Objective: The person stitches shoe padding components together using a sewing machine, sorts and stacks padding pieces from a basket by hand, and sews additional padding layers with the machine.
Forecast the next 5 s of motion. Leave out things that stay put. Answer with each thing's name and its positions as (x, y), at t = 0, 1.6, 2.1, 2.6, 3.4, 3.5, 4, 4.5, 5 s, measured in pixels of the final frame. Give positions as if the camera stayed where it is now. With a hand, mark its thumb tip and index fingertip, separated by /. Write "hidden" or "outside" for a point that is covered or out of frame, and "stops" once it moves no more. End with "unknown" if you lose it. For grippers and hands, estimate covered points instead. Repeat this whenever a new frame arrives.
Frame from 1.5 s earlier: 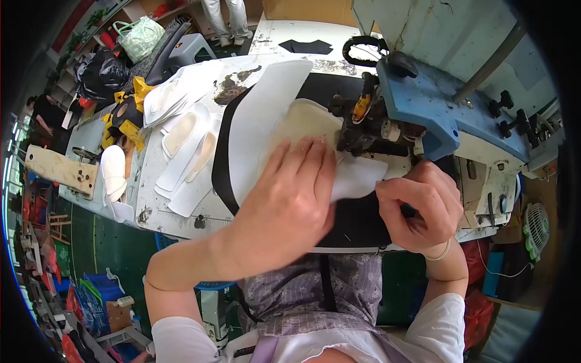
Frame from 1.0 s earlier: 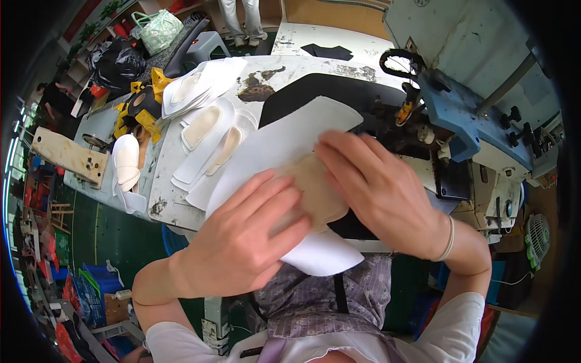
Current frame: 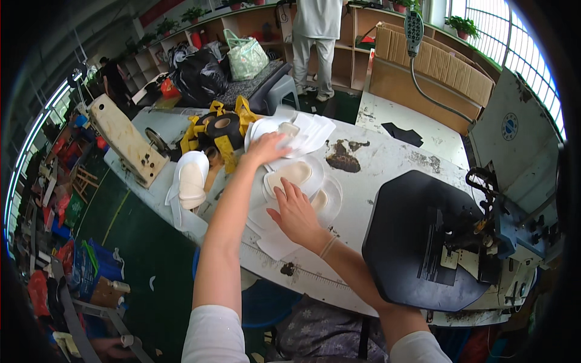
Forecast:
white shoe upper with beige padding: (283, 132) (314, 143) stops
white shoe upper with beige padding: (289, 177) (393, 285) (411, 249) (422, 244) (438, 221) (439, 220) (438, 219) (439, 218) (438, 212)
left hand: (289, 152)/(282, 135) (416, 266)/(408, 251) (435, 230)/(433, 207) (438, 210)/(458, 193) (409, 249)/(437, 246) (407, 249)/(438, 247) (410, 253)/(435, 254) (415, 249)/(440, 252) (412, 239)/(440, 243)
right hand: (271, 211)/(273, 195) (432, 293)/(435, 283) (447, 279)/(450, 269) (446, 277)/(448, 262) (448, 275)/(447, 260) (448, 275)/(447, 260) (449, 276)/(449, 263) (450, 280)/(453, 267) (454, 293)/(461, 284)

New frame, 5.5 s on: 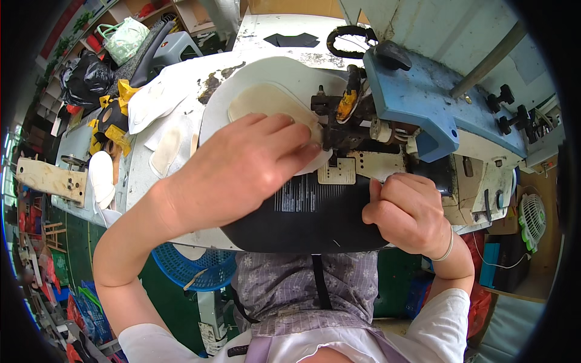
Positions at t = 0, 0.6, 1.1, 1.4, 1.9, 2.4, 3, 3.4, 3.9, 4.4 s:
white shoe upper with beige padding: (272, 118) (271, 152) (268, 150) (268, 148) (278, 145) (279, 167) (291, 175) (280, 136) (132, 64) (148, 101)
left hand: (273, 173)/(311, 150) (291, 202)/(311, 168) (270, 187)/(302, 172) (273, 183)/(307, 167) (275, 184)/(307, 157) (294, 219)/(313, 162) (307, 244)/(311, 169) (262, 187)/(294, 145) (136, 73)/(143, 54) (148, 128)/(147, 108)
right hand: (368, 218)/(379, 212) (343, 212)/(338, 195) (338, 217)/(337, 195) (364, 229)/(372, 220) (366, 203)/(386, 228) (371, 233)/(379, 230) (372, 203)/(383, 232) (335, 274)/(336, 262) (251, 251)/(246, 244) (176, 172)/(174, 164)

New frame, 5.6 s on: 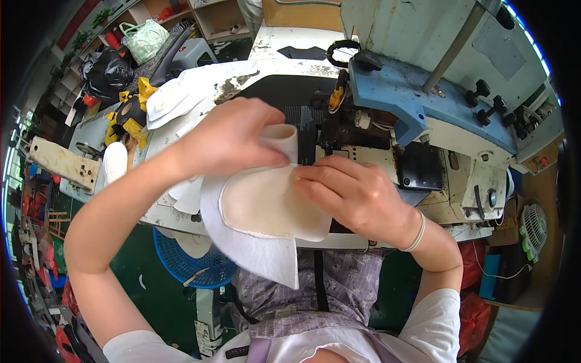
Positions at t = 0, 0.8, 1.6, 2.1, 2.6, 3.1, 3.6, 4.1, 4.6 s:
white shoe upper with beige padding: (265, 201) (280, 159) (288, 125) (298, 121) (296, 116) (299, 113) (298, 108) (285, 112) (274, 133)
left hand: (282, 160)/(269, 136) (312, 127)/(315, 106) (279, 179)/(300, 144) (280, 161)/(315, 152) (279, 156)/(315, 152) (273, 154)/(315, 151) (265, 143)/(314, 143) (276, 156)/(315, 143) (285, 177)/(310, 146)
right hand: (325, 205)/(314, 185) (339, 187)/(329, 162) (340, 184)/(329, 155) (341, 203)/(330, 184) (338, 201)/(334, 185) (332, 200)/(336, 177) stops

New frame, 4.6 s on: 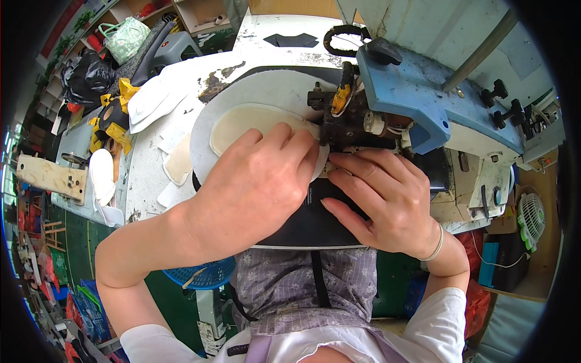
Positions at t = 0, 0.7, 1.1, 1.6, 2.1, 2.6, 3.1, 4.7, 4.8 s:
white shoe upper with beige padding: (263, 136) (270, 148) (270, 143) (273, 137) (281, 157) (294, 167) (277, 127) (226, 245) (224, 244)
left hand: (278, 183)/(305, 147) (270, 186)/(297, 159) (272, 184)/(304, 160) (278, 176)/(307, 149) (301, 221)/(314, 158) (318, 240)/(311, 165) (259, 163)/(296, 130) (224, 222)/(223, 218) (218, 219)/(217, 213)
right hand: (330, 202)/(338, 177) (330, 206)/(333, 182) (330, 207)/(332, 183) (333, 205)/(332, 179) (337, 199)/(347, 185) (346, 183)/(356, 173) (348, 198)/(358, 192) (249, 238)/(237, 227) (247, 237)/(234, 226)

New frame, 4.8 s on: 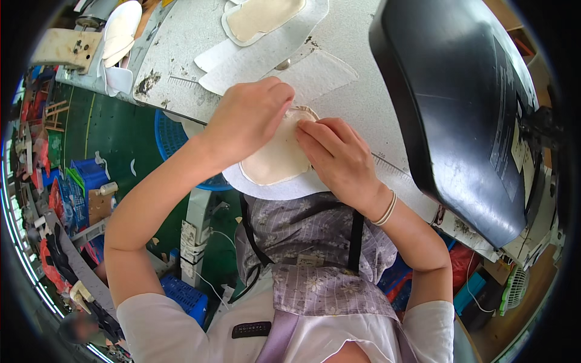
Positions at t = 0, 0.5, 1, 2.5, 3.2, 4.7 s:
white shoe upper with beige padding: (277, 152) (276, 151) (275, 153) (276, 146) (274, 145) (199, 41)
left hand: (282, 114)/(285, 106) (289, 115)/(285, 105) (287, 116)/(286, 110) (290, 111)/(292, 105) (300, 109)/(298, 102) (203, 36)/(200, 10)
right hand: (310, 154)/(301, 132) (309, 153)/(299, 131) (310, 153)/(302, 132) (311, 152)/(301, 130) (311, 152)/(300, 131) outside

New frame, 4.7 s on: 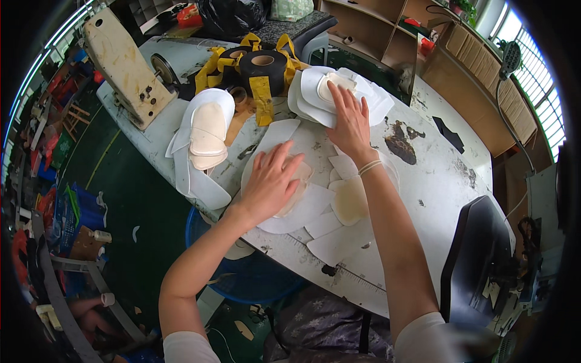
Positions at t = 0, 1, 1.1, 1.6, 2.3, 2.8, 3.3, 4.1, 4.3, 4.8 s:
white shoe upper with beige padding: (336, 87) (353, 68) (382, 75) (427, 86) (348, 95) (348, 95) hidden hidden hidden hidden
white shoe upper with beige padding: (283, 184) (279, 190) (279, 190) (279, 190) (283, 195) (282, 198) (329, 67) (347, 96) stops
white shoe upper with beige padding: (352, 200) (352, 200) (352, 200) (352, 200) (352, 200) (377, 203) (364, 223) outside (442, 348) (475, 280)
stack of white padded shoe uppers: (338, 94) (350, 71) (378, 77) (422, 87) (347, 104) stops
left hand: (291, 183)/(296, 156) (316, 71)/(317, 63) (320, 85)/(308, 68) (321, 110)/(305, 80) (292, 176)/(295, 145) (283, 179)/(295, 164) (322, 55)/(328, 41) outside/(415, 358) (442, 331)/(444, 315) (482, 257)/(474, 232)
right hand: (330, 126)/(327, 84) (350, 92)/(363, 86) (377, 89)/(386, 89) (415, 95)/(421, 97) (342, 137)/(345, 106) (358, 235)/(367, 206) (364, 254)/(362, 236) outside/(420, 362) (449, 344)/(457, 336) (471, 303)/(481, 289)

